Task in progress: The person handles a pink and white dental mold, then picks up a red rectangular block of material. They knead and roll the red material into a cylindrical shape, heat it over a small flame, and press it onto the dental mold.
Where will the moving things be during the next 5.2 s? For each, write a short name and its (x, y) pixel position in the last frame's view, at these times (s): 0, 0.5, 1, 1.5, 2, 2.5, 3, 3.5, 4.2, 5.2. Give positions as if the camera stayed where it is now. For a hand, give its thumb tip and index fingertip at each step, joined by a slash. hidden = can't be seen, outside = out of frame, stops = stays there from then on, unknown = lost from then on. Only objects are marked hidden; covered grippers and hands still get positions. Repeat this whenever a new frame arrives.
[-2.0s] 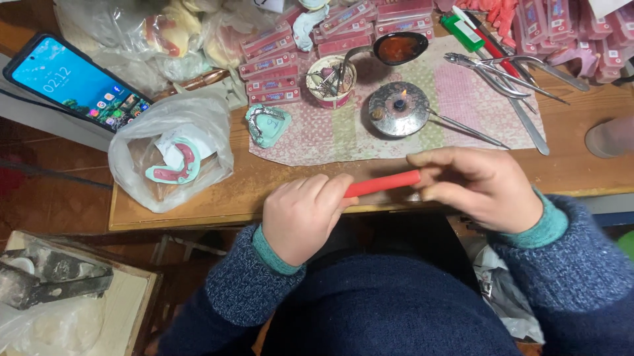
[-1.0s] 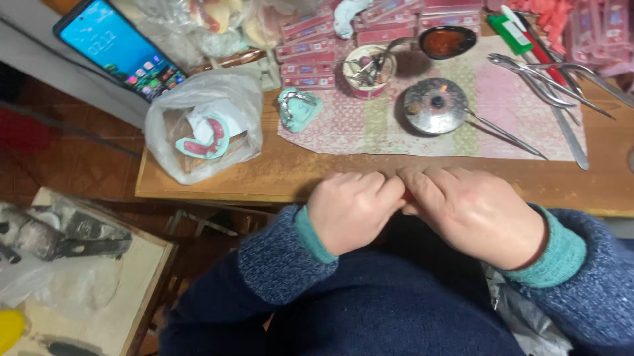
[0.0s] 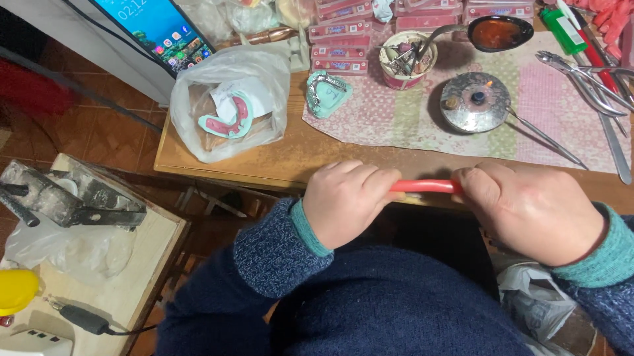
long red wax roll: (424, 186) (430, 180) (435, 183) (443, 177) (469, 166) (435, 160) (429, 162) (425, 160) (425, 162) (506, 187)
teal dental mold with metal framework: (326, 93) (326, 93) (326, 93) (326, 93) (345, 120) (399, 183) (398, 183) (400, 183) (401, 184) (352, 121)
left hand: (398, 197)/(394, 178) (390, 190)/(381, 163) (382, 190)/(387, 169) (374, 166)/(367, 135) (348, 143)/(340, 79) (413, 219)/(398, 142) (405, 205)/(403, 154) (400, 202)/(406, 155) (402, 205)/(409, 158) (495, 192)/(507, 172)
right hand: (469, 203)/(460, 176) (482, 197)/(475, 173) (463, 200)/(466, 175) (464, 196)/(453, 169) (470, 183)/(468, 153) (449, 170)/(442, 148) (443, 174)/(432, 149) (446, 169)/(430, 144) (437, 172)/(439, 155) (536, 192)/(537, 177)

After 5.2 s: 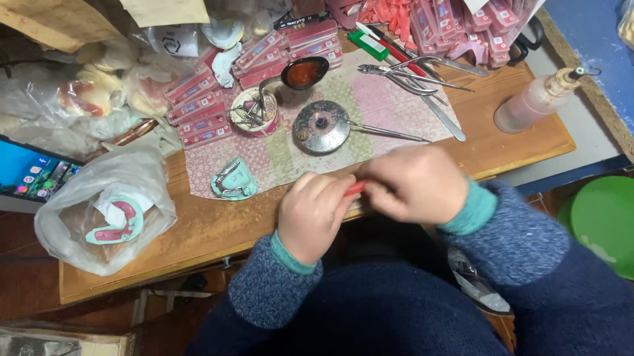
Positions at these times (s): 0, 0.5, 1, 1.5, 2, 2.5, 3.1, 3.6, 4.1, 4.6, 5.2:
long red wax roll: (357, 188) (358, 176) (344, 174) (343, 173) (340, 172) (339, 169) (343, 157) (363, 177) (404, 103) (386, 120) (386, 120)
flat steel scalpel: (444, 118) (435, 113) (448, 111) (346, 197) (341, 197) (337, 196) (388, 199) (430, 112) stops
short red wax piece: hidden hidden hidden hidden hidden hidden (336, 214) (350, 214) (354, 239) (323, 219) (318, 245)
left hand: (350, 196)/(348, 177) (330, 195)/(326, 182) (320, 196)/(314, 190) (326, 194)/(312, 200) (326, 194)/(312, 200) (326, 197)/(313, 200) (344, 218)/(335, 209) (350, 219)/(344, 209) (359, 249)/(350, 234) (316, 226)/(305, 220) (319, 245)/(307, 234)
right hand: (375, 185)/(372, 171) (462, 130)/(463, 112) (456, 142)/(456, 117) (366, 218)/(352, 194) (365, 221)/(345, 199) (364, 222)/(340, 199) (400, 204)/(398, 190) (400, 153)/(389, 133) (423, 122)/(435, 117) (337, 214)/(326, 213) (340, 234)/(335, 238)

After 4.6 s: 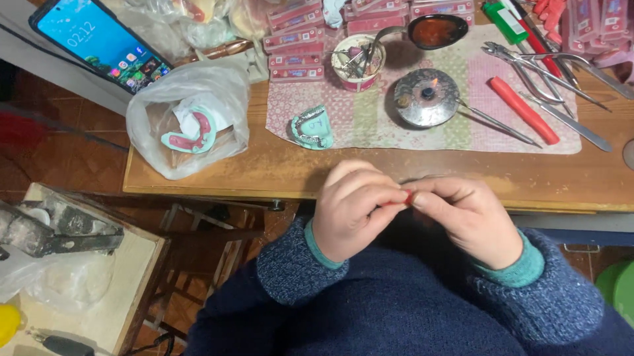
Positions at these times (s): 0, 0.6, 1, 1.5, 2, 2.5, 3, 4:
short red wax piece: (408, 198) (390, 222) (378, 216) (344, 205) (332, 209) (249, 212) (292, 215) (429, 99)
left hand: (403, 203)/(399, 193) (397, 222)/(392, 207) (381, 223)/(372, 205) (344, 214)/(335, 191) (333, 214)/(322, 202) (255, 207)/(244, 203) (300, 212)/(289, 202) (349, 158)/(328, 111)
right hand: (421, 198)/(405, 192) (412, 218)/(403, 220) (398, 212)/(392, 218) (365, 215)/(361, 195) (351, 215)/(347, 201) (294, 229)/(282, 186) (529, 226)/(609, 197) (430, 125)/(436, 114)

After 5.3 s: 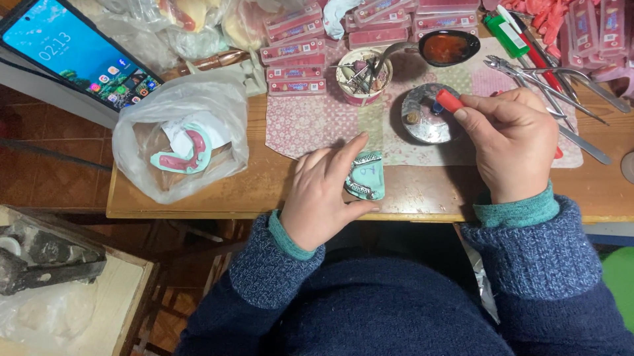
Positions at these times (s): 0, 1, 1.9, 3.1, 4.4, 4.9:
teal dental mold with metal framework: (365, 175) (367, 190) (375, 193) (379, 195) (372, 195) (372, 190)
short red wax piece: (450, 102) (376, 168) (380, 167) stops
left hand: (377, 210)/(362, 134) (370, 214)/(373, 153) (375, 170)/(375, 160) (384, 172)/(381, 163) (371, 172)/(368, 167) (373, 177)/(369, 152)
right hand: (457, 115)/(468, 100) (388, 176)/(388, 162) (387, 175)/(394, 162) (395, 180)/(393, 163) (382, 176)/(386, 165) (390, 181)/(389, 158)

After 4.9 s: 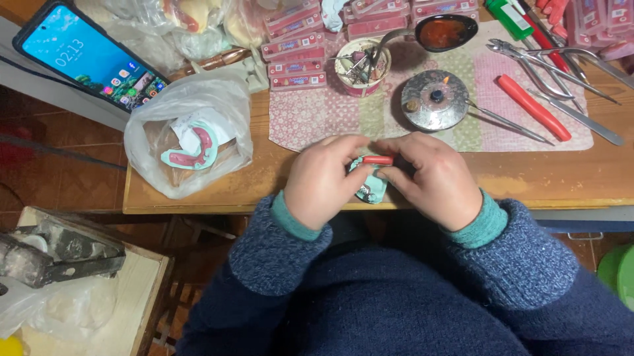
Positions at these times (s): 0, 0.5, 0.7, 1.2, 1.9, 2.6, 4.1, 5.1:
long red wax roll: (533, 108) (528, 103) (529, 101) (407, 167) (386, 158) (370, 161) (504, 161) (491, 149)
teal dental mold with metal framework: (369, 181) (379, 182) (362, 150) (353, 152) (356, 147) (354, 147) (387, 147) (387, 147)
flat steel scalpel: (586, 122) (586, 122) (586, 122) (586, 122) (586, 122) (586, 122) (565, 121) (481, 172)
short red wax piece: (377, 160) (382, 164) (357, 133) (343, 138) (343, 138) (347, 139) (376, 133) (376, 133)
left hand: (368, 168)/(364, 144) (379, 209)/(366, 123) (376, 178)/(339, 102) (370, 177)/(329, 113) (357, 170)/(358, 158) (357, 169)/(360, 156) (474, 176)/(474, 163) (463, 172)/(452, 167)
right hand: (386, 171)/(383, 148) (545, 127)/(554, 121) (552, 127)/(561, 118) (435, 172)/(424, 156) (403, 159)/(394, 149) (380, 167)/(375, 153) (588, 136)/(594, 119) (497, 202)/(484, 176)

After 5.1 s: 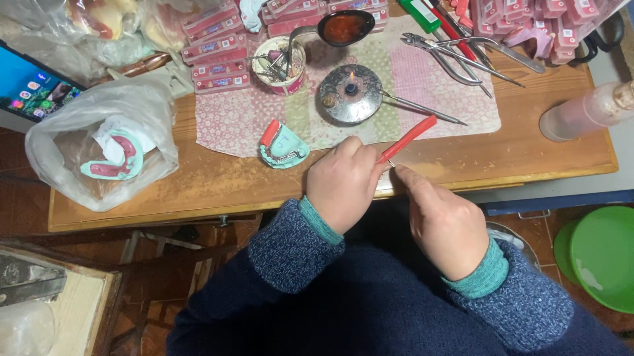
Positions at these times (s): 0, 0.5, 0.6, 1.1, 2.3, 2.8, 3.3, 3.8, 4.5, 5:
long red wax roll: (404, 141) (404, 141) (406, 140) (412, 136) (452, 84) (468, 99) stops
flat steel scalpel: (392, 165) (390, 165) (389, 165) (388, 160) hidden (521, 121) stops
short red wax piece: hidden hidden hidden (380, 169) (374, 181) (363, 192) (365, 194) (362, 193) (365, 183) (364, 187)
left hand: (383, 166)/(371, 162) (385, 167)/(375, 160) (385, 167)/(375, 161) (387, 172)/(379, 168) (383, 192)/(375, 177) (374, 197)/(373, 178) (377, 192)/(371, 179) (376, 197)/(369, 183) (369, 192)/(357, 173) (366, 195)/(357, 180)
right hand: (415, 193)/(399, 169) (414, 199)/(397, 171) (414, 198)/(396, 172) (411, 190)/(398, 167) (465, 101)/(465, 73) (382, 190)/(368, 189) (376, 187)/(369, 192) (375, 189)/(367, 192) (378, 188)/(373, 172) (373, 190)/(373, 176)

